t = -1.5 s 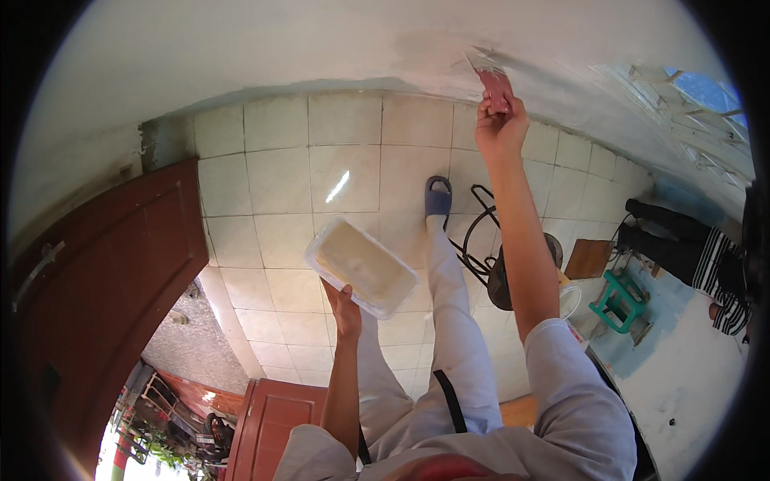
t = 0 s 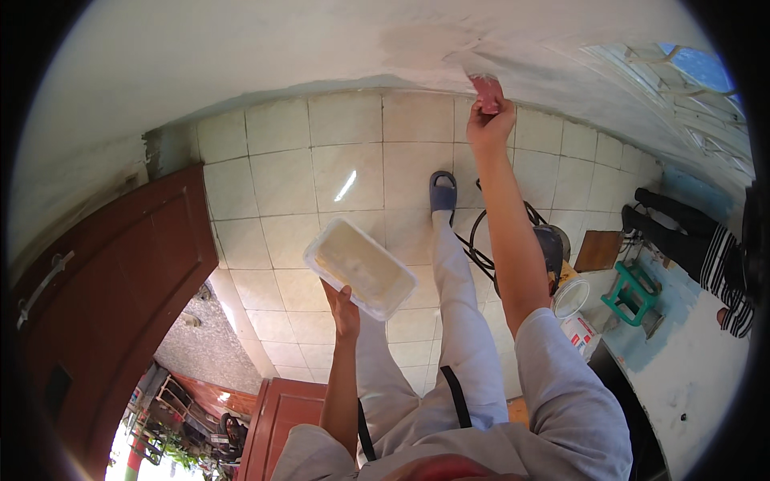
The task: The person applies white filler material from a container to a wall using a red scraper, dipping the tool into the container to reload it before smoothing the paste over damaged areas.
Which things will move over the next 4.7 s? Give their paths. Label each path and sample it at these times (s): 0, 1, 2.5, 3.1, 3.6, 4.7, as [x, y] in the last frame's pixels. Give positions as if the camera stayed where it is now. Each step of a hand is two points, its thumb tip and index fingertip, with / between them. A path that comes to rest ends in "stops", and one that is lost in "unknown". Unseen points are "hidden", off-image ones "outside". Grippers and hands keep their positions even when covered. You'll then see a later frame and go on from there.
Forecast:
white rectangular plastic filler container: [360, 268] [361, 271] [350, 271] [359, 266] [363, 267] [345, 287]
red scraper: [485, 90] [445, 94] [434, 108] [523, 73] [455, 63] [506, 360]
left hand: [348, 289]/[328, 262] [347, 290]/[327, 265] [339, 290]/[321, 267] [347, 286]/[326, 261] [352, 286]/[330, 259] [349, 336]/[301, 264]
right hand: [498, 96]/[492, 88] [458, 93]/[448, 87] [437, 102]/[428, 94] [528, 88]/[518, 73] [470, 64]/[460, 59] [531, 370]/[521, 390]

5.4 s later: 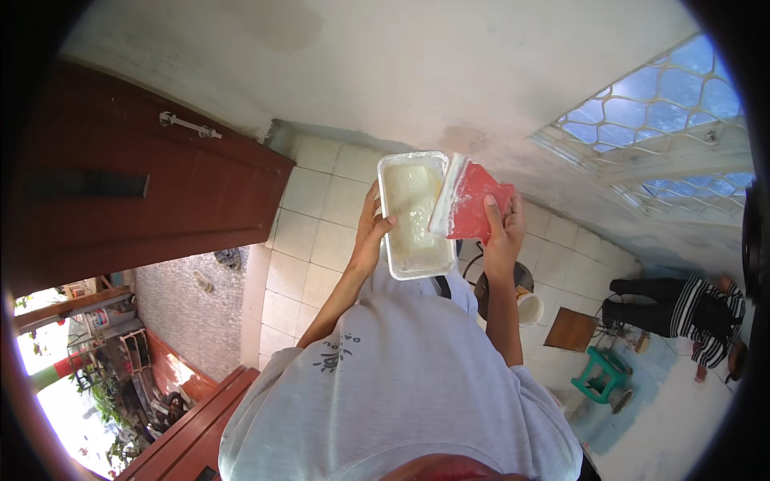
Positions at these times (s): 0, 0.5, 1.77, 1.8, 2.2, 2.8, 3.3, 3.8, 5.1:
white rectangular plastic filler container: [415, 214] [410, 211] [430, 208] [430, 208] [421, 197] [416, 198] [421, 198] [403, 198] [399, 247]
red scraper: [470, 200] [477, 174] [468, 182] [467, 183] [407, 197] [414, 196] [412, 196] [428, 201] [455, 179]
left hand: [394, 220]/[378, 182] [392, 218]/[368, 171] [420, 214]/[384, 178] [418, 212]/[382, 179] [418, 225]/[371, 182] [414, 228]/[366, 184] [414, 225]/[369, 179] [399, 218]/[358, 179] [389, 253]/[379, 243]
right hand: [496, 195]/[500, 182] [496, 173]/[505, 160] [479, 185]/[488, 181] [479, 186]/[490, 182] [413, 205]/[420, 204] [415, 206]/[420, 203] [413, 208]/[420, 204] [432, 203]/[445, 205] [461, 176]/[458, 174]

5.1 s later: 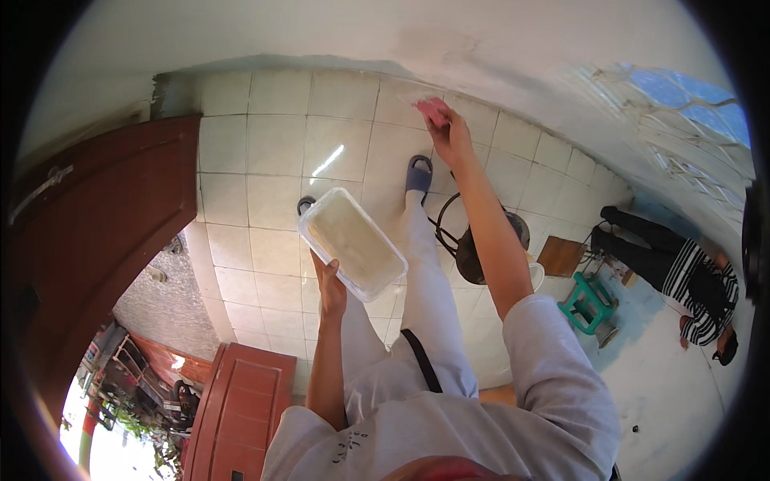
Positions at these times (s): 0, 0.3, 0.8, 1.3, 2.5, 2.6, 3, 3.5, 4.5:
white rectangular plastic filler container: [353, 243] [362, 243] [365, 239] [357, 235] [360, 236] [361, 235] [351, 230] [346, 234] [353, 216]
red scraper: [432, 112] [418, 82] [459, 82] [436, 63] [451, 54] [475, 59] [406, 75] [456, 83] [443, 88]
left hand: [338, 264]/[321, 237] [348, 258]/[335, 239] [350, 252]/[337, 233] [344, 248]/[330, 230] [344, 248]/[332, 227] [345, 247]/[333, 226] [336, 243]/[323, 223] [331, 247]/[314, 225] [338, 229]/[322, 206]
right hand: [441, 107]/[436, 103] [425, 80]/[419, 79] [466, 86]/[462, 78] [444, 67]/[438, 63] [463, 63]/[457, 57] [486, 71]/[480, 64] [417, 74]/[410, 70] [465, 90]/[460, 80] [452, 87]/[446, 81]

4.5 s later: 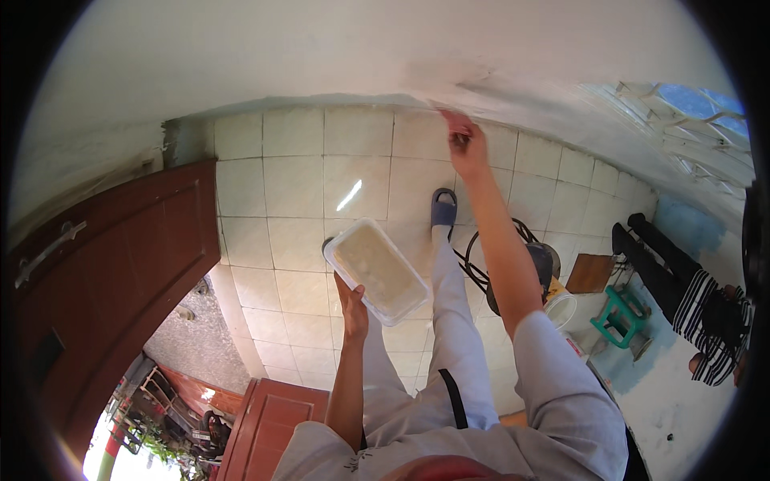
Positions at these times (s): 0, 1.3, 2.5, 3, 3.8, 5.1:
white rectangular plastic filler container: [375, 271] [379, 270] [400, 269] [385, 275] [377, 278] [407, 268]
red scraper: [456, 121] [422, 100] [517, 84] [418, 122] [509, 90] [462, 83]
left hand: [360, 287]/[342, 260] [366, 288]/[344, 265] [388, 287]/[365, 257] [376, 293]/[353, 266] [364, 295]/[338, 263] [394, 283]/[365, 250]
right hand: [465, 119]/[458, 113] [430, 98]/[428, 97] [533, 93]/[522, 82] [426, 118]/[422, 118] [522, 105]/[511, 90] [477, 85]/[467, 84]

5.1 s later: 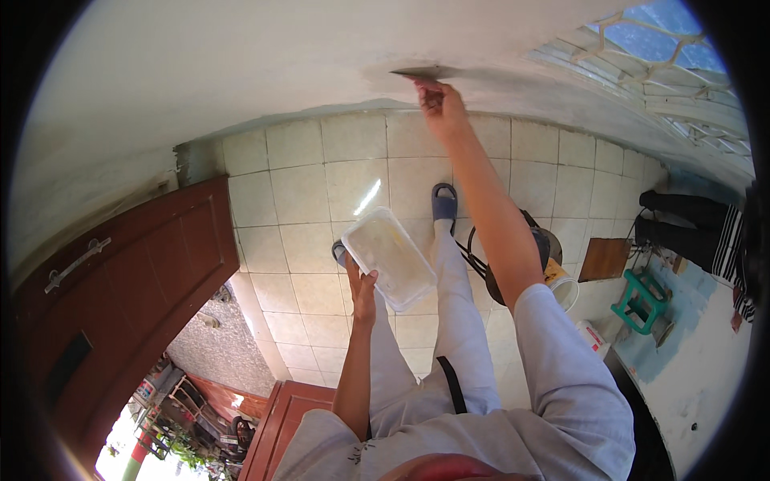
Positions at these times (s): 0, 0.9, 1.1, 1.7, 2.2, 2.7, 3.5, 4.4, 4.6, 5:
white rectangular plastic filler container: [389, 259] [367, 256] [368, 261] [371, 251] [374, 242] [318, 268] [292, 436] [302, 398] [320, 381] [379, 334]
red scraper: [423, 82] [454, 67] [493, 80] [428, 105] [449, 83] [436, 268] [285, 431] outside [434, 439] [559, 410]
left hand: [375, 272]/[352, 245] [352, 275]/[334, 247] [352, 277]/[336, 249] unknown
right hand: [438, 81]/[428, 82] [476, 71]/[462, 63] [504, 97]/[494, 87] [434, 107]/[431, 105] [469, 89]/[465, 86] [483, 293]/[475, 247] [319, 440]/[296, 436] outside [473, 454]/[492, 405] [576, 412]/[529, 396]

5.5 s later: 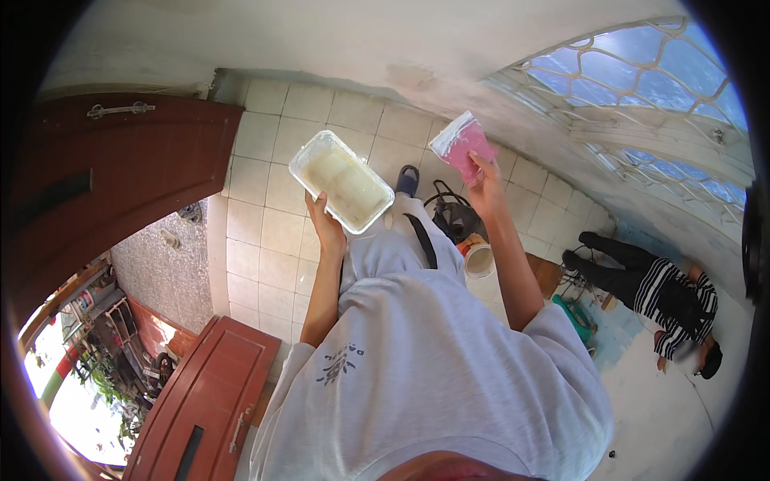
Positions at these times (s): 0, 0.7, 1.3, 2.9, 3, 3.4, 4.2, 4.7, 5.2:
white rectangular plastic filler container: [342, 182] [341, 173] [352, 164] [346, 170] [345, 170] [344, 167] [340, 127] [338, 138] [329, 141]
red scraper: [463, 147] [415, 128] [413, 112] [417, 106] [418, 107] [426, 96] [342, 128] [328, 143] [346, 141]
left hand: [323, 193]/[316, 177] [326, 178]/[324, 171] [340, 168]/[338, 164] [333, 170]/[330, 163] unknown
right hand: [477, 150]/[479, 143] [417, 131]/[419, 129] [416, 112]/[417, 112] [423, 110]/[423, 110] [423, 111]/[422, 111] [432, 98]/[429, 95] [346, 141]/[348, 132] [335, 153]/[336, 143] [352, 145]/[358, 137]

